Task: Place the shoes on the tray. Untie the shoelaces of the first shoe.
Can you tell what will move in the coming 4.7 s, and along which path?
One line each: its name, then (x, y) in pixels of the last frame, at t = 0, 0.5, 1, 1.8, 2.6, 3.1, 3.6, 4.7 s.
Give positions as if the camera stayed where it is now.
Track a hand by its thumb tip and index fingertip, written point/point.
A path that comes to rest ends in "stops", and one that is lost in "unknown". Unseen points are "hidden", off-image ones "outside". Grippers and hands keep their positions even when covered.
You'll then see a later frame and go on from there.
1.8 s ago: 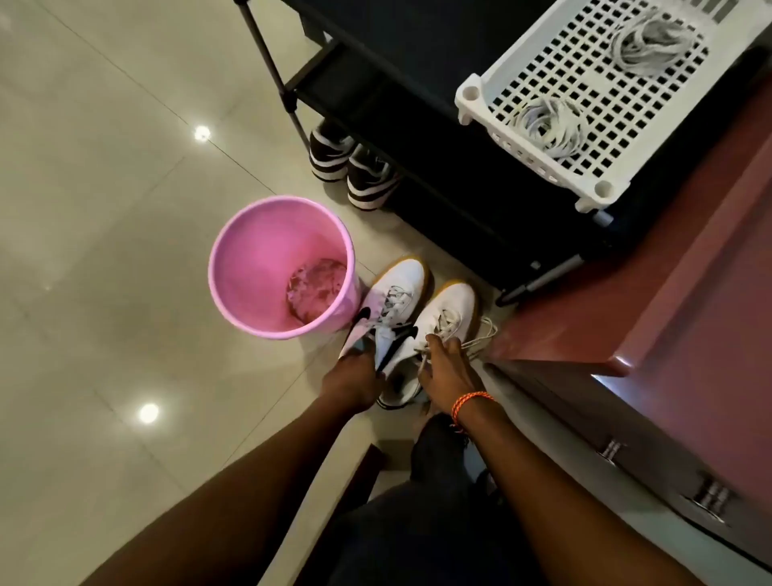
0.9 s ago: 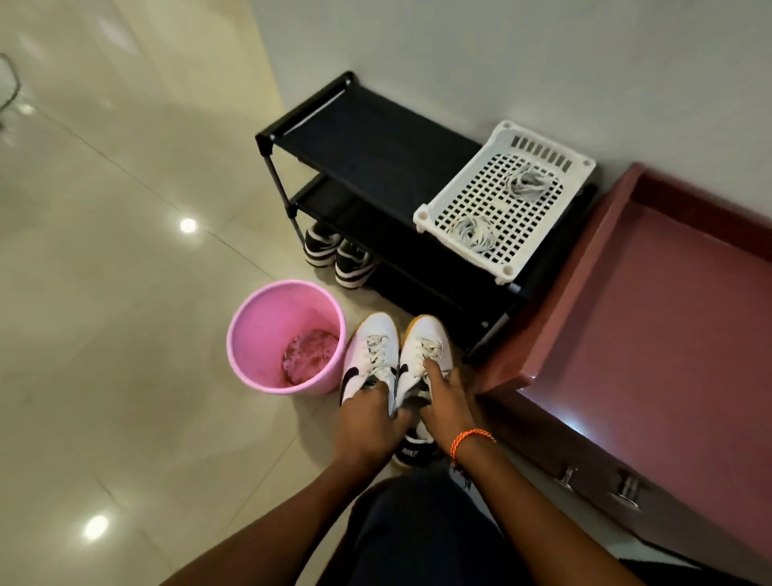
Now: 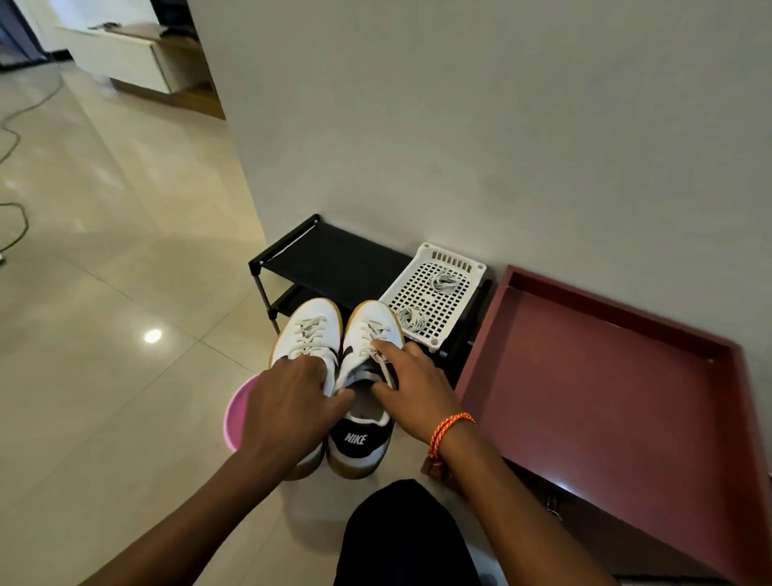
white sneaker with black swoosh: (304, 362) (514, 341) (608, 380) (651, 395) (637, 386) (674, 406) (677, 416) (691, 399)
white sneaker with black swoosh: (364, 384) (569, 384) (589, 443) (589, 397) (587, 376) (574, 371) (579, 378) (581, 371)
white shoelace: (375, 342) (576, 351) (598, 450) (586, 397) (591, 359) (572, 351) (575, 356) (575, 356)
white shoelace: (308, 338) (511, 322) (606, 379) (650, 385) (637, 377) (668, 381) (623, 380) (739, 353)
left hand: (349, 383)/(320, 394) (517, 405)/(483, 399) (576, 393)/(565, 376) (610, 338)/(644, 329) (621, 401)/(584, 323) (593, 384)/(555, 318) (602, 393)/(556, 329) (598, 385)/(560, 327)
right hand: (374, 380)/(374, 338) (562, 383)/(569, 358) (630, 393)/(630, 371) (651, 425)/(665, 426) (607, 400)/(681, 382) (646, 415)/(708, 405) (644, 403)/(636, 385) outside

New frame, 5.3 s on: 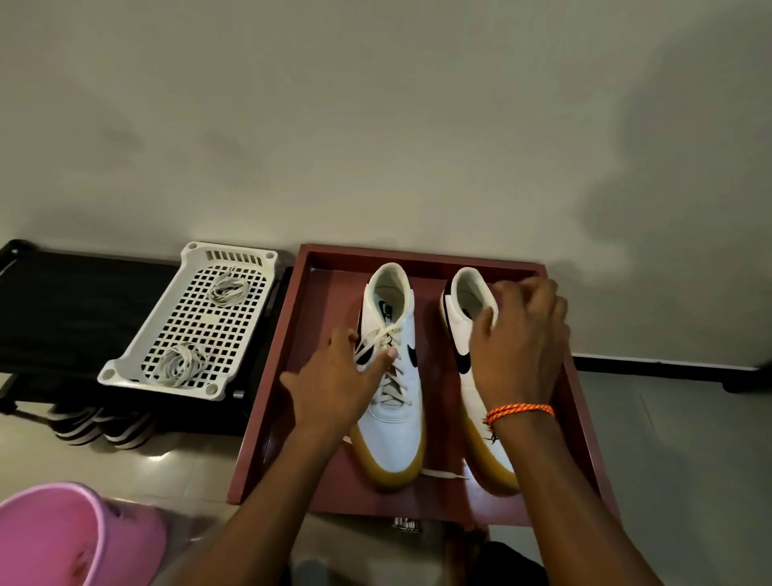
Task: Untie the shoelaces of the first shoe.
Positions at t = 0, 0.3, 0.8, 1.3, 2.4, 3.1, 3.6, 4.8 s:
white sneaker with black swoosh: (388, 375) (380, 374) (380, 366) (383, 372) (387, 370) (381, 388) (377, 393) (372, 395)
white shoelace: (384, 356) (359, 350) (337, 343) (374, 349) (388, 346) (389, 356) (381, 364) (379, 361)
left hand: (396, 345)/(360, 342) (361, 356)/(348, 384) (345, 324)/(373, 318) (360, 332)/(361, 323) (392, 349)/(388, 307) (386, 350)/(377, 331) (382, 373)/(382, 357) (377, 361)/(368, 333)
right hand: (491, 311)/(501, 297) (361, 374)/(364, 332) (345, 411)/(393, 312) (384, 330)/(383, 333) (404, 343)/(395, 299) (383, 382)/(396, 342) (372, 393)/(379, 352) (388, 330)/(384, 341)

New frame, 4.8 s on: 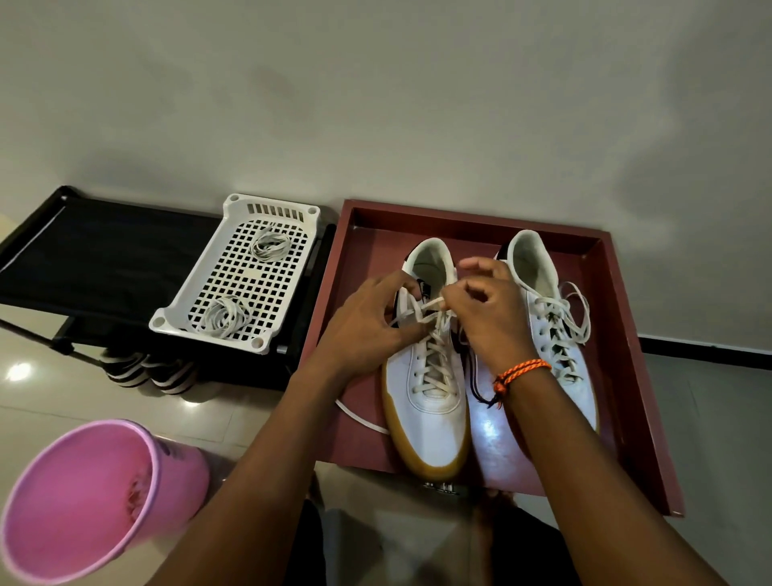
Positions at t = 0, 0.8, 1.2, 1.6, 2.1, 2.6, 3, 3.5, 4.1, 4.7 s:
white shoelace: (432, 324) (437, 320) (431, 329) (428, 329) (426, 330) (427, 330) (431, 318) (431, 317) (427, 322) (460, 330)
right hand: (444, 293)/(439, 303) (459, 282)/(449, 279) (433, 307)/(430, 312) (427, 312)/(420, 311) (428, 310)/(418, 313) (429, 310)/(419, 310) (440, 302)/(424, 295) (444, 297)/(429, 293) (431, 305)/(421, 303) (531, 265)/(518, 259)

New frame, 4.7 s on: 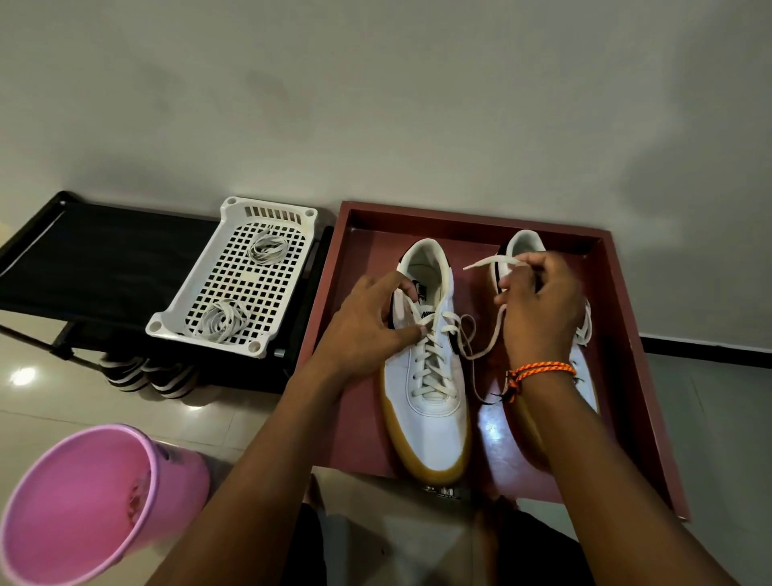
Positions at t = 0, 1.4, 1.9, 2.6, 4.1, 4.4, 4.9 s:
white shoelace: (458, 332) (432, 341) (429, 330) (431, 343) (423, 334) stops
left hand: (429, 328)/(418, 292) (436, 302)/(435, 305) (417, 287)/(426, 281) (432, 306)/(434, 308) (425, 289)/(426, 298) (421, 289)/(432, 288) (423, 294)/(431, 293)
right hand: (530, 266)/(517, 260) (430, 326)/(440, 281) (427, 328)/(442, 286) (431, 327)/(442, 288) (424, 329)/(444, 297) stops

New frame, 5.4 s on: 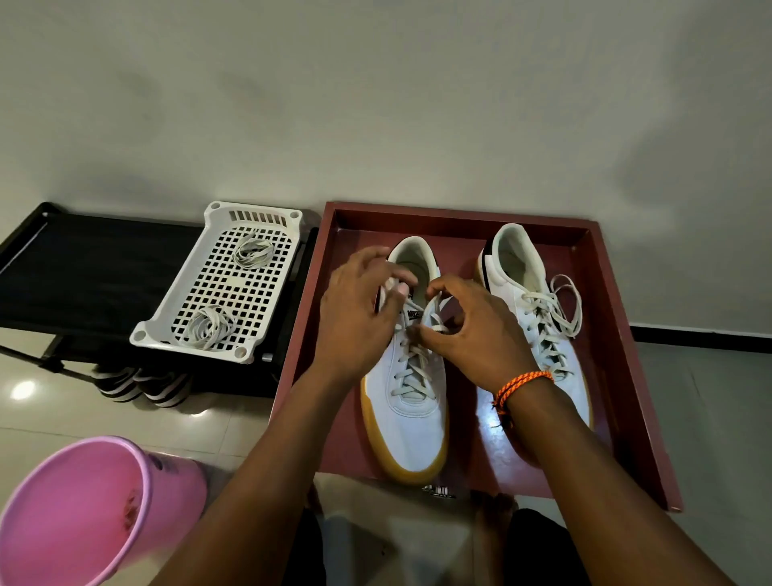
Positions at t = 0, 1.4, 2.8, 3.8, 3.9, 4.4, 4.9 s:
white shoelace: (409, 329) (396, 332) (413, 342) (407, 340) stops
left hand: (403, 285)/(415, 281) (354, 252)/(361, 250) (404, 312)/(410, 323) (400, 320)/(406, 315) (407, 345)/(408, 309) (411, 368)/(402, 304) (411, 365)/(403, 302)
right hand: (409, 327)/(427, 294) (414, 326)/(436, 299) (420, 338)/(413, 334) (404, 365)/(413, 333) (403, 342)/(406, 333) (408, 328)/(411, 331) (408, 326)/(405, 330)

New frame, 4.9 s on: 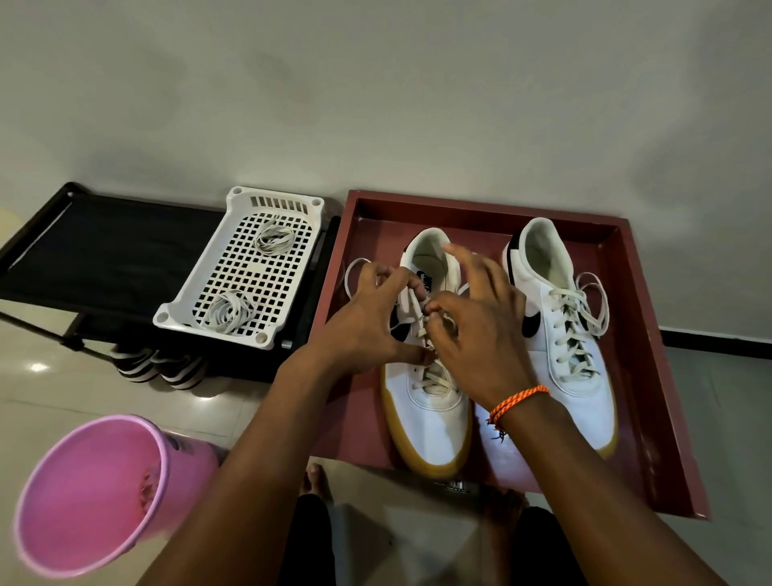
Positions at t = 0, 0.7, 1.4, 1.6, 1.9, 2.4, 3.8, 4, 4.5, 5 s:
white shoelace: (426, 333) (423, 331) (424, 332) (434, 323) (427, 333) (425, 331) (435, 319) (427, 326) (433, 320) (431, 326)
right hand: (432, 318)/(428, 322) (429, 323)/(428, 329) (427, 318)/(429, 331) (451, 296)/(450, 302) (430, 319)/(427, 327) (427, 320)/(424, 330) (449, 295)/(448, 299) (441, 308)/(430, 311) (451, 295)/(441, 301) (440, 306)/(444, 313)

